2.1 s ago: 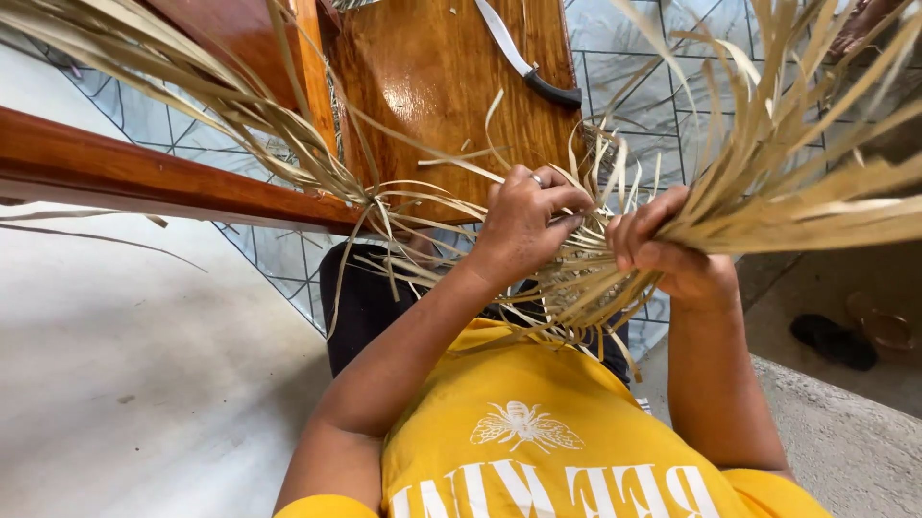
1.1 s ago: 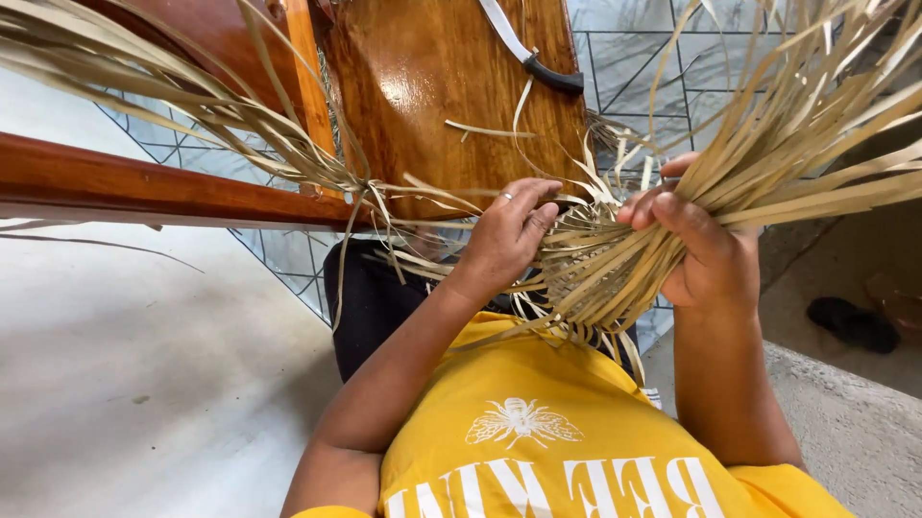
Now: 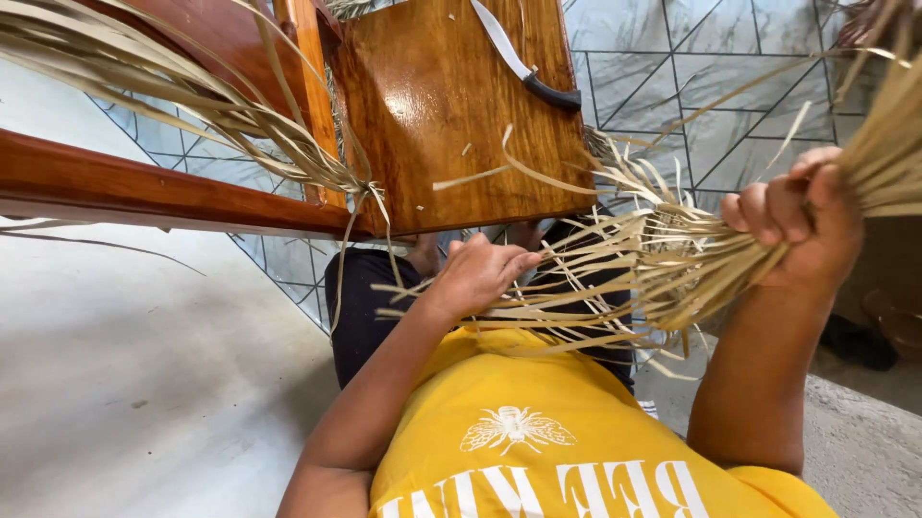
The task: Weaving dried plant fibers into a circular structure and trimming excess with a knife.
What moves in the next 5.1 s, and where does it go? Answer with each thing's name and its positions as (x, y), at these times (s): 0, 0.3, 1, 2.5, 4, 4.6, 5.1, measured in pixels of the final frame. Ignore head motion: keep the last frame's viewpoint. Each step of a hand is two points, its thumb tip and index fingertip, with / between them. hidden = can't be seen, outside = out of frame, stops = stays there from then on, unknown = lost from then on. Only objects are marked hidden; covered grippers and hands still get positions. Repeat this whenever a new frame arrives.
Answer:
round woven straw piece with long loose strands: (670, 259) (679, 272) (643, 266) (636, 270) (633, 339) (654, 299) (676, 276)
left hand: (536, 257)/(534, 264) (503, 242)/(499, 247) (590, 243)/(586, 226) (657, 338)/(648, 156) (499, 285)/(561, 335) (543, 393)/(559, 350) (586, 377)/(580, 370)
right hand: (826, 177)/(797, 183) (890, 197)/(837, 205) (737, 251)/(729, 243) (666, 200)/(662, 224) outside/(880, 385) (877, 161)/(832, 198) outside/(896, 162)

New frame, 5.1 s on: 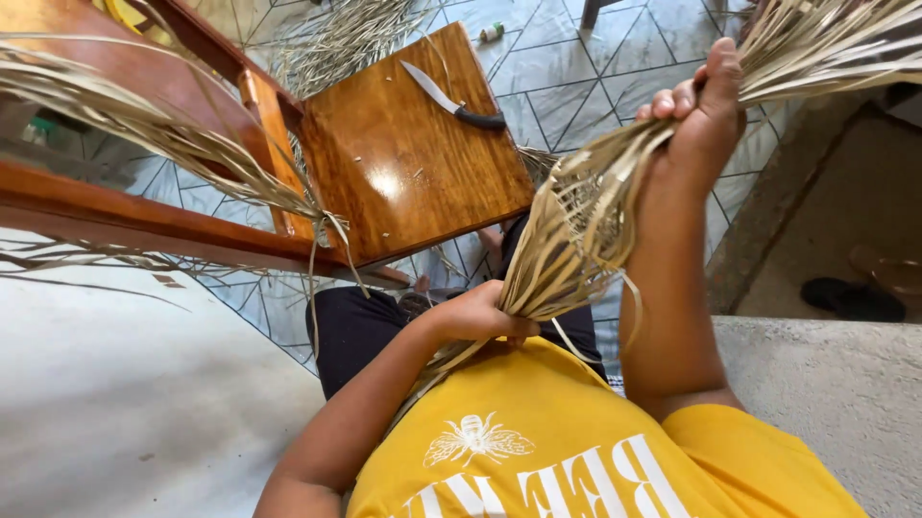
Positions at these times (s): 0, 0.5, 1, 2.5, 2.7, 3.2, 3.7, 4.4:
round woven straw piece with long loose strands: (576, 216) (616, 190) (504, 253) (405, 318) (381, 339) (344, 365) (368, 343) (384, 338)
left hand: (534, 332)/(531, 330) (549, 331)/(568, 299) (371, 385)/(381, 363) outside/(327, 511) outside/(282, 507) outside/(258, 434) outside/(350, 507) (389, 379)/(386, 361)
right hand: (728, 45)/(702, 79) (820, 37)/(779, 73) (626, 147)/(641, 142) (452, 340)/(428, 322) (452, 344)/(431, 324) (397, 331)/(345, 320) (373, 292)/(376, 305) (425, 258)/(423, 273)

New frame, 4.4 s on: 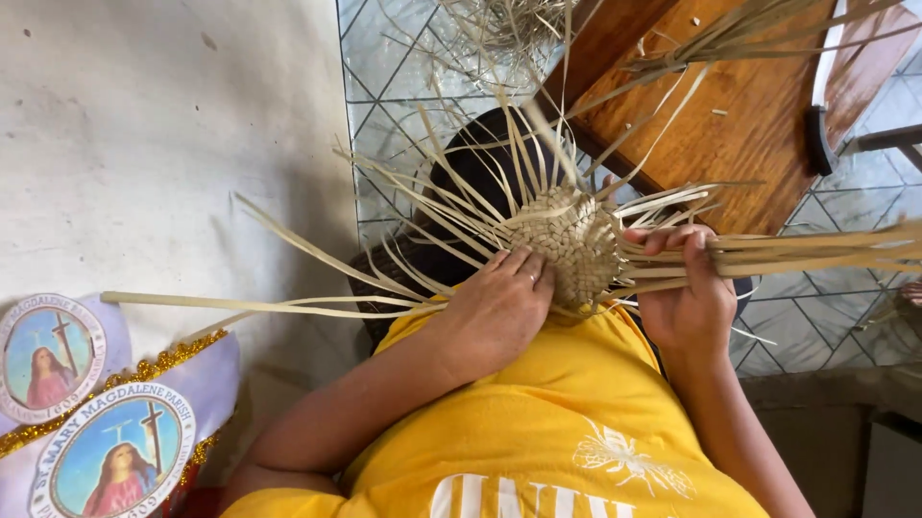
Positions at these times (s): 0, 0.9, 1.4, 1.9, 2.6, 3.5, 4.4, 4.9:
left hand: (545, 293)/(553, 271) (496, 247)/(509, 229) (503, 260)/(512, 236) (516, 241)/(516, 245) (506, 241)/(529, 232) (540, 203)/(572, 190) (502, 269)/(507, 272) (506, 296)/(512, 297)
right hand: (705, 237)/(677, 242) (695, 238)/(675, 248) (686, 231)/(667, 243) (683, 232)/(666, 243) (682, 228)/(664, 238) (682, 230)/(680, 229) (615, 207)/(623, 203) (631, 226)/(636, 219)

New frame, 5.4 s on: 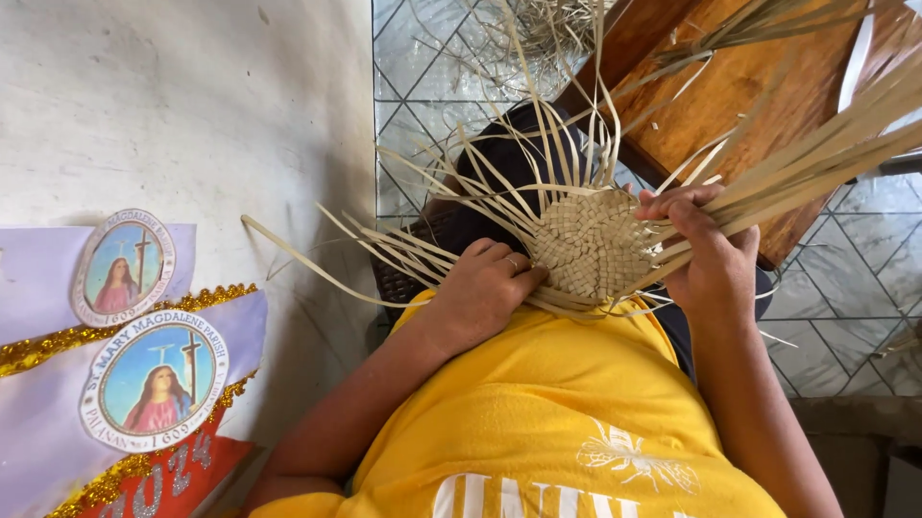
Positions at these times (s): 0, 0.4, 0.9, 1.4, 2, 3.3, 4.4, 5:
round woven straw piece with long loose strands: (594, 245) (589, 244) (587, 243) (588, 244) (590, 243) (589, 242) (571, 213) (551, 246)
left hand: (525, 280)/(544, 269) (528, 285)/(549, 274) (526, 278)/(547, 268) (531, 284)/(554, 273) (535, 285)/(549, 278) (533, 194)/(541, 187) (632, 230)/(601, 160) (521, 223)/(528, 202)
right hand: (675, 207)/(679, 209) (666, 206)/(667, 208) (662, 209)/(660, 211) (662, 205)/(655, 213) (680, 203)/(654, 223) (681, 212)/(647, 233) (525, 229)/(545, 181) (661, 161)/(660, 164)

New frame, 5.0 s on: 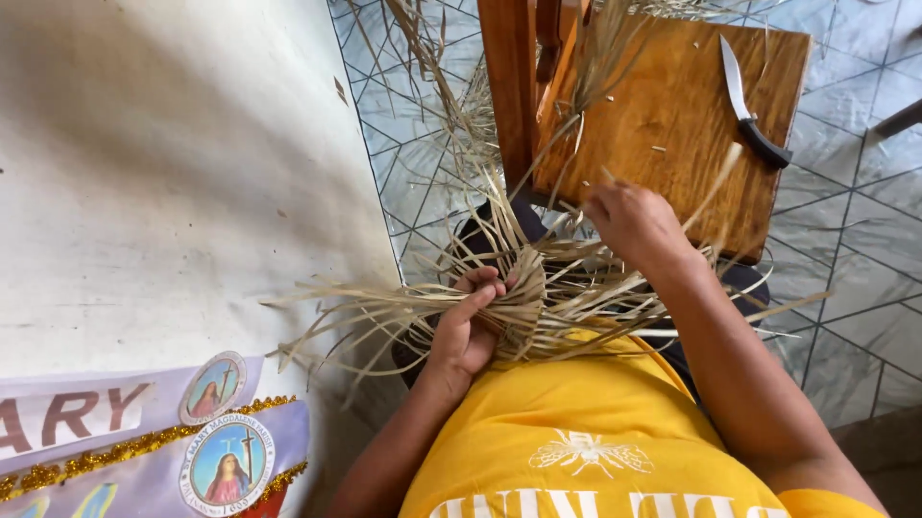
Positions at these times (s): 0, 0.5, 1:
round woven straw piece with long loose strands: (521, 299) (501, 285) (493, 312)
left hand: (490, 289)/(492, 271) (382, 276)/(386, 298) (510, 262)/(531, 232)
right hand: (582, 208)/(589, 209) (525, 233)/(522, 236) (499, 255)/(507, 262)

